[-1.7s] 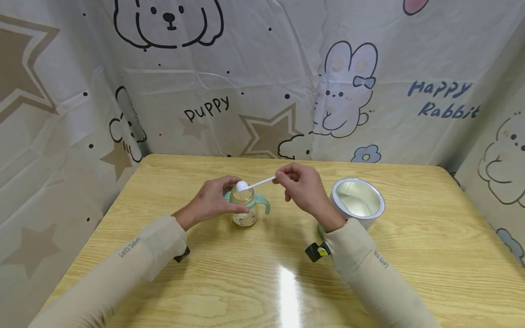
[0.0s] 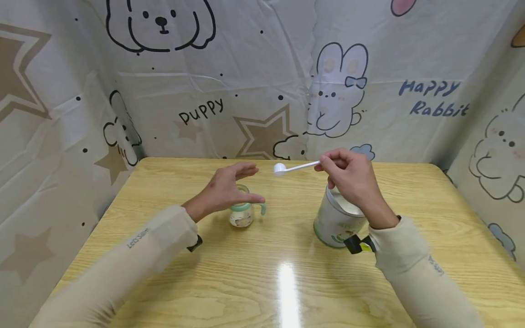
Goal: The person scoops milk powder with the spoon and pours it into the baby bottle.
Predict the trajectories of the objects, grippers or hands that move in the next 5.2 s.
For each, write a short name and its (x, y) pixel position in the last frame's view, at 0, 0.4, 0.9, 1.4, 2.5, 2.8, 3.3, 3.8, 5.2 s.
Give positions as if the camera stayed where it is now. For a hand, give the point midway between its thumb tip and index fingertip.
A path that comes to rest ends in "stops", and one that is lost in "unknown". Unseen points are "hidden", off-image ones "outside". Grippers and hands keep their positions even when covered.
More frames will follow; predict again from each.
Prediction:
white plastic measuring spoon: (296, 168) (309, 167) (335, 169) (360, 178) (356, 192) (356, 193) (354, 190) (361, 188) (364, 190)
left hand: (260, 183) (275, 181) (292, 184) (311, 189) (335, 196) stops
right hand: (316, 161) (332, 160) (358, 162) (383, 166) (366, 187) (363, 187) (354, 183) (357, 186) (378, 177)

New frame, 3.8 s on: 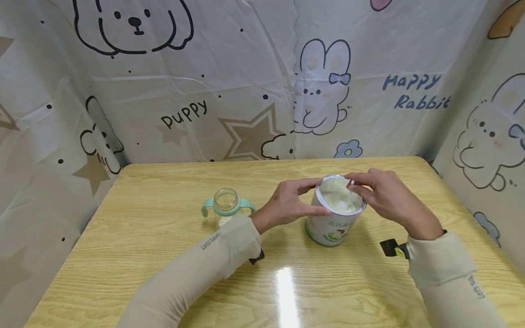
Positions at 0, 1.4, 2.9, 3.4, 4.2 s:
white plastic measuring spoon: (349, 186) (352, 187) (349, 173) (334, 168) (308, 167)
left hand: (325, 195) (325, 195) (307, 188) (291, 184) (268, 180)
right hand: (345, 183) (365, 173) (366, 161) (352, 156) (325, 154)

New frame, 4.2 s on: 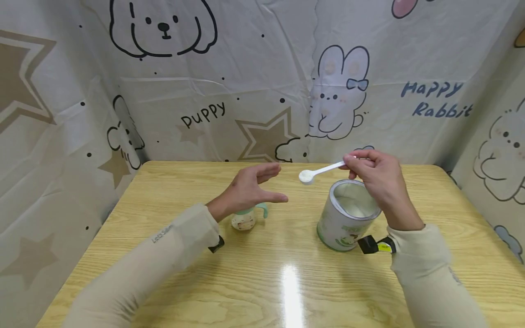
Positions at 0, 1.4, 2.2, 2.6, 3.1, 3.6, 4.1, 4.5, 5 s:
white plastic measuring spoon: (323, 169) (282, 172) (261, 180) (255, 190) (252, 194) (255, 191) (258, 185) (266, 175) (290, 170)
left hand: (283, 181) (249, 191) (246, 198) (246, 199) (245, 199) (246, 199) (247, 197) (248, 188) (261, 184)
right hand: (341, 158) (299, 161) (278, 170) (267, 181) (266, 187) (270, 187) (274, 182) (284, 171) (309, 162)

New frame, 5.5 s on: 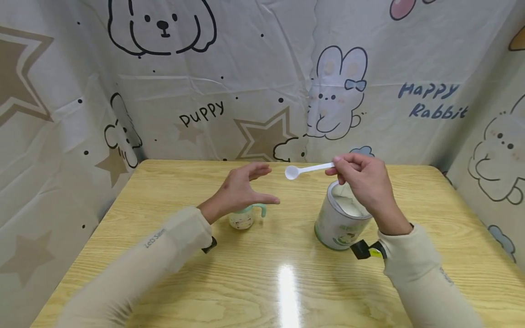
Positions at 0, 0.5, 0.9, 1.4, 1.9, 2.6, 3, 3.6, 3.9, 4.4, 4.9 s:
white plastic measuring spoon: (310, 169) (325, 169) (336, 171) (354, 175) (366, 181) (368, 191) (367, 199) (346, 194) (342, 194) (350, 196) (362, 192)
left hand: (274, 183) (286, 183) (296, 185) (308, 187) (319, 193) (331, 198) (338, 200) stops
right hand: (329, 162) (345, 162) (357, 165) (375, 169) (387, 174) (384, 180) (373, 185) (345, 186) (339, 193) (356, 185) (375, 183)

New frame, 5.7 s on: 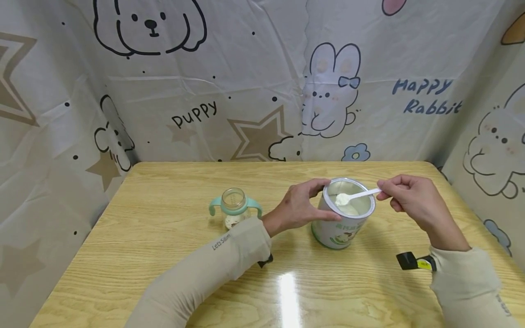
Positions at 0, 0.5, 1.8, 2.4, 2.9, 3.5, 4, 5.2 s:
white plastic measuring spoon: (358, 195) (359, 191) (347, 179) (332, 177) (319, 178) (305, 179) (294, 177) (266, 175)
left hand: (334, 199) (329, 197) (304, 188) (290, 186) (278, 186) (265, 188) (255, 189) (239, 196)
right hand: (376, 187) (377, 183) (364, 170) (348, 169) (335, 169) (321, 170) (311, 168) (285, 168)

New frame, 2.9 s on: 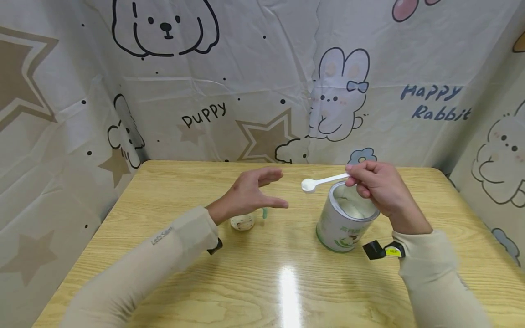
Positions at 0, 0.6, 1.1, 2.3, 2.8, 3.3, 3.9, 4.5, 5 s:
white plastic measuring spoon: (326, 180) (312, 181) (301, 178) (273, 175) (264, 177) (257, 182) (251, 191) (254, 191) (255, 188)
left hand: (285, 187) (272, 188) (262, 189) (246, 196) (244, 198) (243, 199) (243, 199) (244, 198) (246, 195)
right hand: (342, 172) (328, 172) (318, 170) (292, 169) (282, 170) (273, 175) (265, 183) (268, 186) (271, 182)

